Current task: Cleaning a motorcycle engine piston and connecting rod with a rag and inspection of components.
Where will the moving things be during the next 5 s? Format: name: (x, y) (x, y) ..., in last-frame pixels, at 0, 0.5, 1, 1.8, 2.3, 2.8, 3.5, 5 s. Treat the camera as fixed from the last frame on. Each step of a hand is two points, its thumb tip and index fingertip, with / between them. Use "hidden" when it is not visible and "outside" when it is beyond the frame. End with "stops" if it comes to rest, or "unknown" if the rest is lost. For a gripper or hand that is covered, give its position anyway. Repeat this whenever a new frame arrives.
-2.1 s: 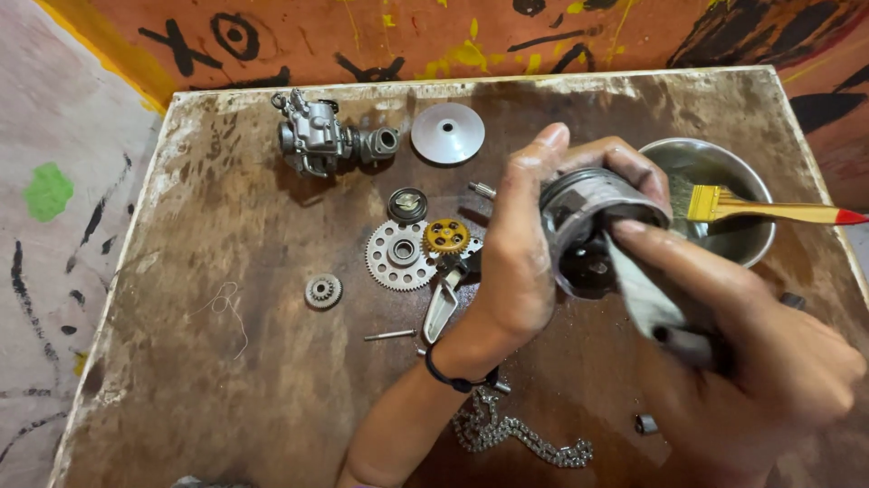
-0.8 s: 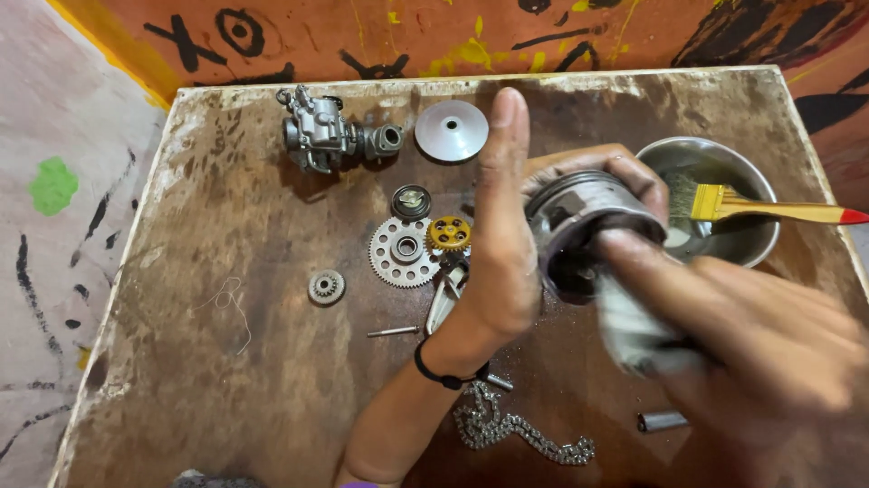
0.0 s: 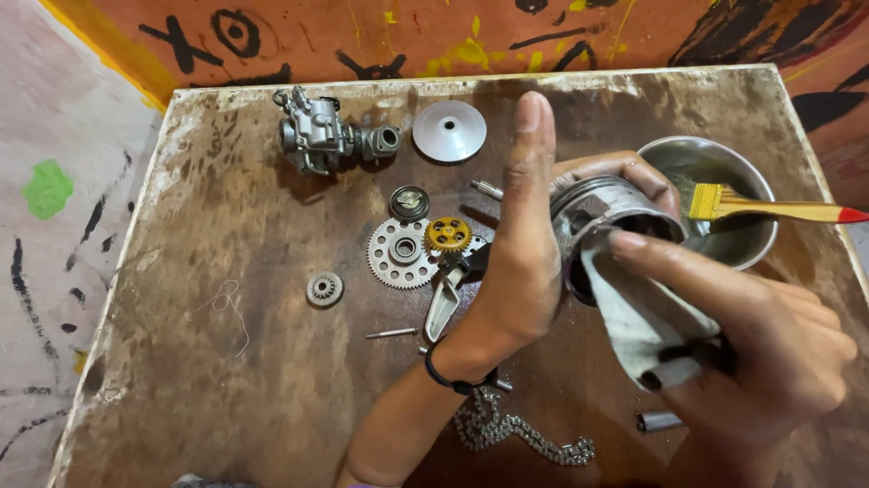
metal engine piston: (611, 228) (613, 230) (626, 233) (620, 239) (618, 239) (612, 245) (632, 241) (611, 253)
folded gray sandpaper sheet: (646, 319) (646, 317) (647, 341) (662, 352) (656, 362) (751, 357) (689, 332) (646, 386)
left hand: (503, 130)/(646, 216) (510, 131)/(651, 219) (520, 136)/(654, 219) (472, 159)/(658, 233) (467, 170)/(657, 240) (457, 143)/(645, 230) (536, 133)/(664, 225) (534, 144)/(631, 234)
right hand: (635, 285)/(651, 237) (638, 264)/(643, 236) (625, 307)/(632, 247) (635, 372)/(617, 275) (643, 365)/(625, 279) (699, 355)/(684, 280) (686, 361)/(664, 241) (637, 382)/(649, 282)

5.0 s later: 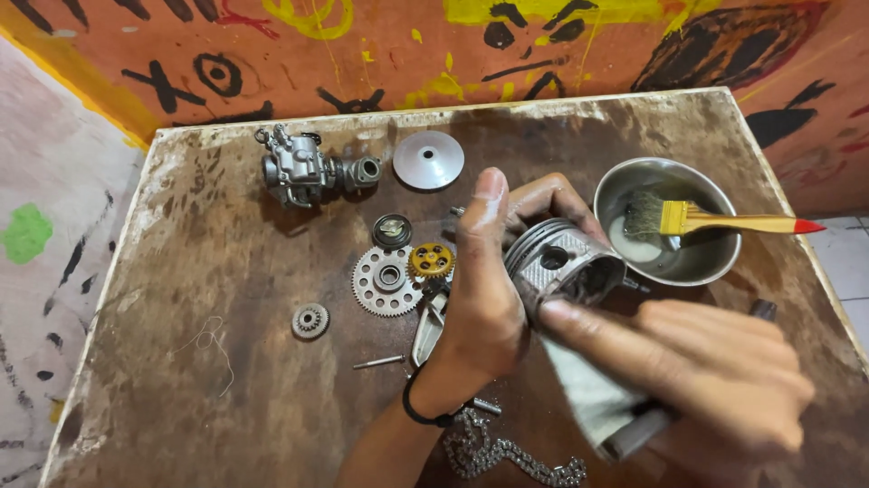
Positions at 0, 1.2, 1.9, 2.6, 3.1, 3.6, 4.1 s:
metal engine piston: (563, 271) (578, 278) (557, 280) (585, 282) (583, 283) (571, 290) (566, 305)
folded gray sandpaper sheet: (600, 396) (602, 405) (648, 368) (661, 389) (609, 401) (603, 403) (626, 379)
left hand: (485, 175)/(581, 253) (491, 181)/(604, 267) (460, 184)/(594, 264) (533, 203)/(608, 251) (515, 227)/(602, 255) (500, 234)/(594, 261) (509, 256)/(594, 263)
right hand: (594, 392)/(595, 297) (642, 434)/(608, 313) (633, 390)/(620, 281) (642, 412)/(626, 293) (586, 408)/(588, 299) (587, 392)/(582, 315) (604, 366)/(601, 306)

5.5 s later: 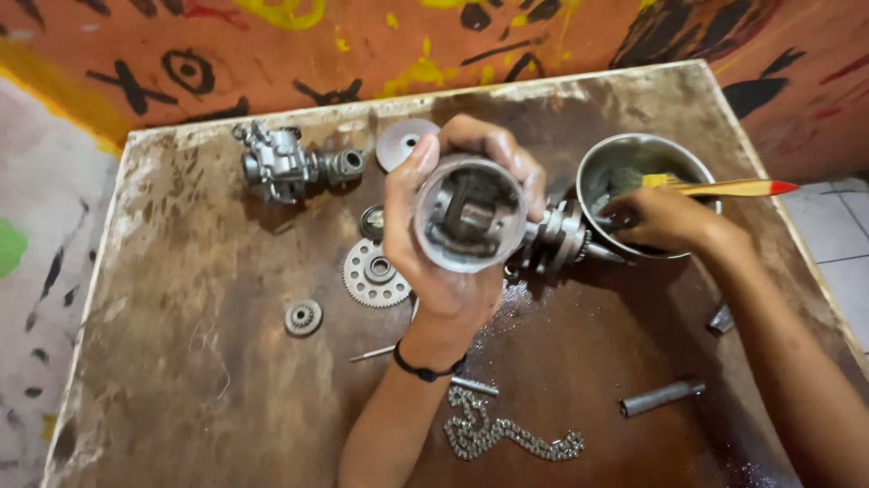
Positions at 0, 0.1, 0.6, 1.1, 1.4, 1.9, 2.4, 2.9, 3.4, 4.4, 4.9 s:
metal engine piston: (470, 214) (471, 213) (478, 220) (463, 216) (464, 214) (468, 196) (531, 198) (528, 206) (528, 207) (497, 217) (531, 250)
folded gray sandpaper sheet: (619, 217) (620, 215) (638, 223) (674, 192) (671, 174) (692, 157) (601, 212) (598, 233) (608, 246) (566, 258) (576, 339)
left hand: (417, 142)/(496, 177) (416, 144)/(496, 179) (418, 144)/(508, 181) (406, 141)/(496, 177) (407, 142)/(493, 175) (411, 128)/(496, 164) (476, 128)/(544, 159) (473, 133)/(541, 163) (474, 129)/(544, 181) (424, 151)/(515, 187) (484, 219)/(542, 200)
right hand: (620, 236)/(604, 215) (621, 233)/(605, 213) (631, 235)/(618, 226) (676, 191)/(664, 170) (684, 184)/(684, 165) (702, 168)/(715, 157) (604, 248)/(578, 208) (605, 257)/(568, 224) (578, 261)/(566, 248) (567, 310)/(528, 262) (563, 360)/(548, 283)

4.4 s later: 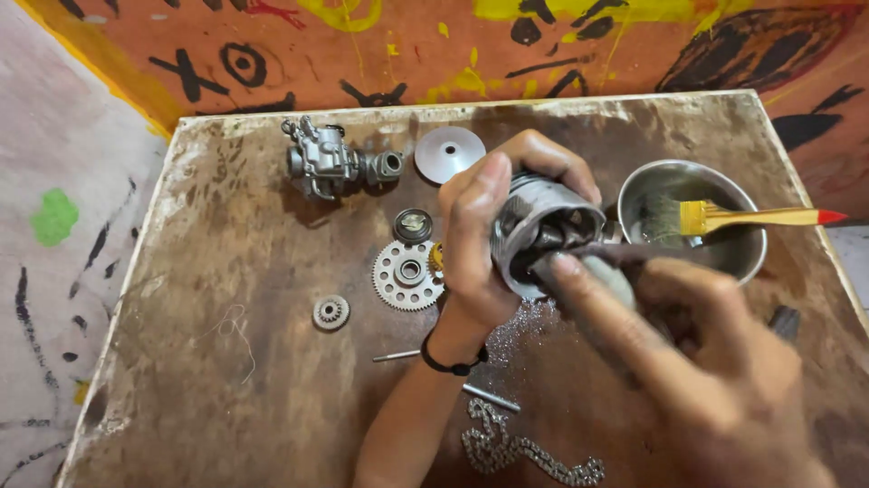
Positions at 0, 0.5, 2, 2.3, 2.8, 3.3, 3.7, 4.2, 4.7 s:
metal engine piston: (545, 235) (582, 270) (579, 291) (562, 292) (533, 278) (516, 235) (511, 232) (517, 234) (506, 243)
folded gray sandpaper sheet: (607, 281) (610, 362) (597, 412) (616, 430) (584, 431) (617, 357) (578, 338) (587, 377) (550, 375)
left hand: (482, 165)/(564, 206) (542, 236)/(593, 222) (534, 256)/(600, 236) (476, 256)/(587, 245) (408, 217)/(546, 235) (409, 163)/(535, 205) (410, 165)/(522, 200) (422, 171)/(532, 199) (416, 174)/(524, 206)
right hand: (602, 332)/(569, 281) (593, 382)/(586, 303) (581, 401)/(586, 332) (582, 399)/(586, 337) (571, 395)/(573, 343) (594, 323)/(605, 276) (587, 308)/(578, 268) (549, 346)/(548, 303) (553, 332)/(551, 294)

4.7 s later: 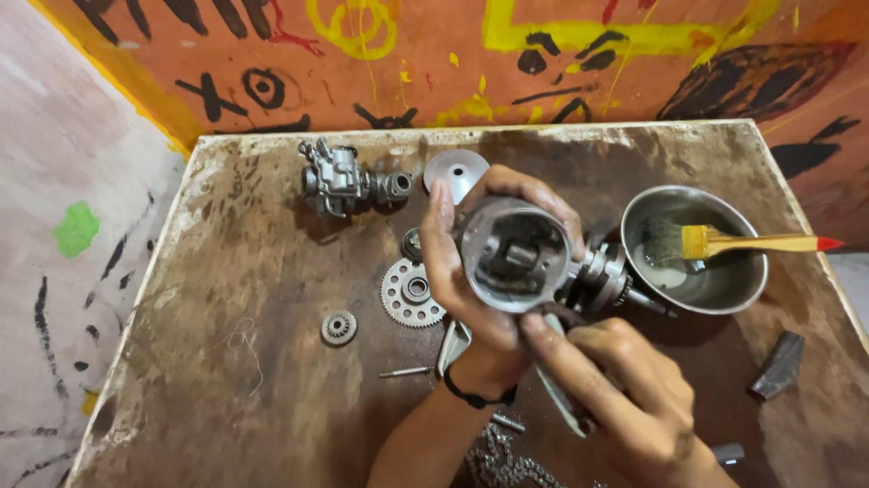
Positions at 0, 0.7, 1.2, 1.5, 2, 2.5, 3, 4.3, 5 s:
metal engine piston: (515, 253) (517, 249) (538, 226) (582, 248) (604, 282) (630, 270) (635, 269) (593, 263) (602, 294)
folded gray sandpaper sheet: (558, 382) (583, 357) (621, 280) (642, 289) (702, 284) (668, 345) (677, 321) (680, 275) (664, 334)
left hand: (428, 188)/(532, 218) (418, 195)/(524, 208) (474, 182)/(539, 186) (546, 179)/(598, 222) (596, 196)/(648, 255) (581, 214)/(642, 237) (594, 210)/(639, 244) (525, 203)/(604, 223) (556, 266)/(608, 230)
right hand: (560, 341)/(558, 303) (570, 313)/(566, 284) (614, 293)/(589, 256) (639, 305)/(622, 252) (710, 310)/(649, 306) (688, 334)/(675, 256) (669, 373)/(637, 294) (675, 304)/(649, 223) (669, 310)/(659, 230)

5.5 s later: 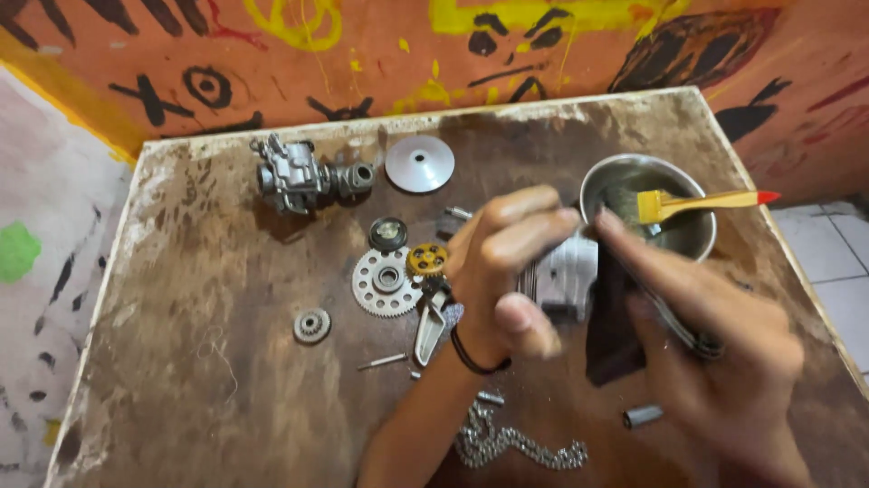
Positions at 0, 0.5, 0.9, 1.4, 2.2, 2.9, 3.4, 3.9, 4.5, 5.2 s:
metal engine piston: (559, 275) (546, 256) (556, 240) (584, 296) (581, 298) (574, 314) (563, 331) (577, 331) (590, 303) (566, 313)
folded gray sandpaper sheet: (627, 309) (617, 303) (643, 288) (673, 343) (658, 315) (651, 335) (653, 372) (660, 368) (655, 327) (643, 328)
left hand: (518, 290)/(553, 216) (513, 259)/(536, 196) (508, 183)/(568, 199) (557, 268)/(597, 237) (556, 294)/(593, 250) (548, 282)/(593, 266) (545, 304)/(595, 281) (556, 301)/(603, 283) (558, 261)/(590, 246) (535, 268)/(580, 248)
right hand: (627, 284)/(614, 215) (591, 322)/(579, 252) (617, 258)/(609, 215) (693, 332)/(655, 304) (660, 338)/(643, 323) (631, 342)/(630, 311) (641, 335)/(636, 323) (642, 364)/(647, 341) (638, 333)/(639, 325) (653, 296)/(642, 287)

